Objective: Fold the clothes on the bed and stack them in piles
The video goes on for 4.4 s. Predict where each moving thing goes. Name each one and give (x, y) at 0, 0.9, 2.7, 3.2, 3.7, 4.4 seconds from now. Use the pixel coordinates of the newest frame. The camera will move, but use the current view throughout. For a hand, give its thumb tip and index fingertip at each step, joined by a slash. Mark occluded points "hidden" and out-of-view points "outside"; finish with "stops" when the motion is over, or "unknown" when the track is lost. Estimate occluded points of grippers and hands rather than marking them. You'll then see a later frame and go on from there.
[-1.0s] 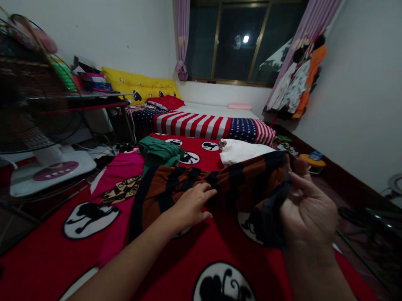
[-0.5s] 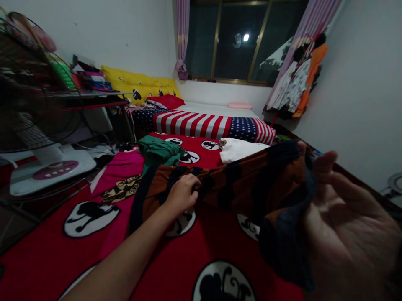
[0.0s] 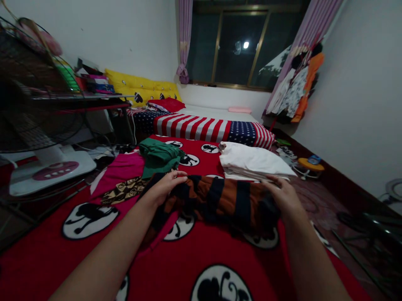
brown and navy striped T-shirt: (214, 201) (216, 204) (222, 200) (213, 195) (207, 203) (214, 207)
left hand: (191, 177)/(188, 174) (200, 177)/(199, 174) (188, 166)/(187, 163) (152, 149)/(156, 151) unknown
right hand: (263, 176)/(265, 173) (251, 175)/(250, 177) (275, 168)/(267, 163) (288, 167)/(284, 164) (272, 170)/(267, 167) (262, 186)/(248, 177)

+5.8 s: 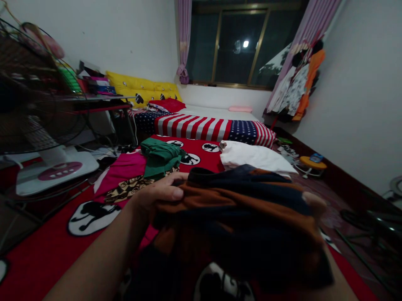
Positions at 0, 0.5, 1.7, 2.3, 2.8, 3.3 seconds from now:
brown and navy striped T-shirt: (229, 226) (212, 216) (211, 236) (188, 234) (196, 229) (210, 250)
left hand: (184, 197)/(199, 184) (180, 155)/(170, 140) (190, 212)/(180, 213) (171, 200)/(165, 185) (156, 192)/(155, 182) (153, 190)/(152, 187)

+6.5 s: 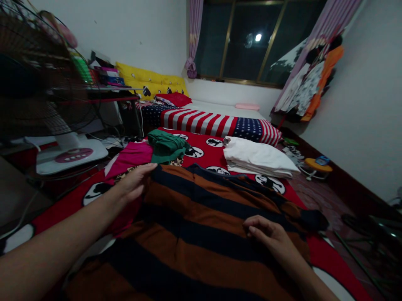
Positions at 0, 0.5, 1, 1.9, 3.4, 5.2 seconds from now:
brown and navy striped T-shirt: (204, 234) (201, 237) (205, 233) (208, 236) (209, 238) (216, 243)
left hand: (161, 166)/(161, 169) (140, 168)/(141, 165) (185, 193)/(188, 191) (184, 193)/(187, 182) (136, 292)/(152, 290) (215, 218)/(219, 197)
right hand: (249, 226)/(246, 227) (248, 221)/(246, 221) (250, 194)/(247, 194) (262, 190)/(261, 188) unknown

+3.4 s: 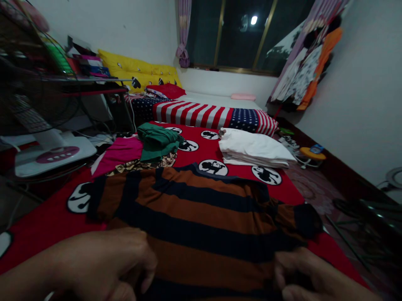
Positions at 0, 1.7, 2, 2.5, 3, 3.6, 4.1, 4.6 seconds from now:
brown and navy striped T-shirt: (204, 234) (213, 235) (213, 233) (207, 233) (208, 226) (197, 224) (201, 225) (201, 201)
left hand: (126, 298)/(143, 294) (211, 212)/(215, 191) (212, 212)/(216, 191) (186, 176)/(185, 161) (178, 149)/(177, 145) (162, 182)/(163, 178) unknown

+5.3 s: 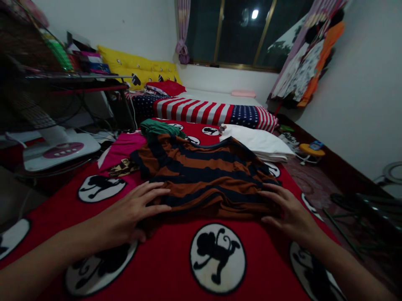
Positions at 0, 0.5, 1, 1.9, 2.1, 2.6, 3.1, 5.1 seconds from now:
brown and navy striped T-shirt: (206, 182) (206, 204) (206, 211) (207, 207) (211, 207) (209, 207) (215, 205) (197, 205)
left hand: (146, 229)/(170, 211) (121, 191)/(121, 197) outside/(140, 287) (194, 178)/(194, 168) (193, 178)/(192, 167) unknown
right hand: (262, 211)/(258, 195) (326, 212)/(310, 209) outside/(302, 292) (261, 203)/(266, 209) (277, 204)/(282, 212) (247, 178)/(244, 175) (265, 163)/(267, 168) (200, 176)/(198, 169)

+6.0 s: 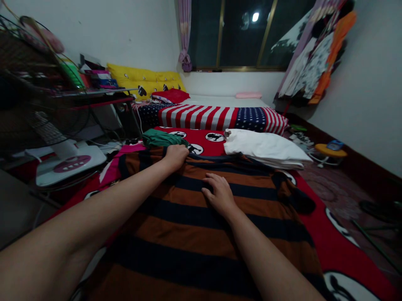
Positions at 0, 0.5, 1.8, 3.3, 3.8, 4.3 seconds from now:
brown and navy striped T-shirt: (204, 217) (205, 218) (213, 208) (207, 223) (208, 220) (214, 227)
left hand: (184, 154)/(184, 157) (185, 156)/(183, 155) (208, 176)/(205, 165) (194, 169)/(197, 164) (142, 167)/(135, 163) (165, 143)/(159, 140)
right hand: (204, 189)/(202, 181) (204, 189)/(202, 181) (215, 161)/(215, 155) (205, 202)/(210, 185) stops

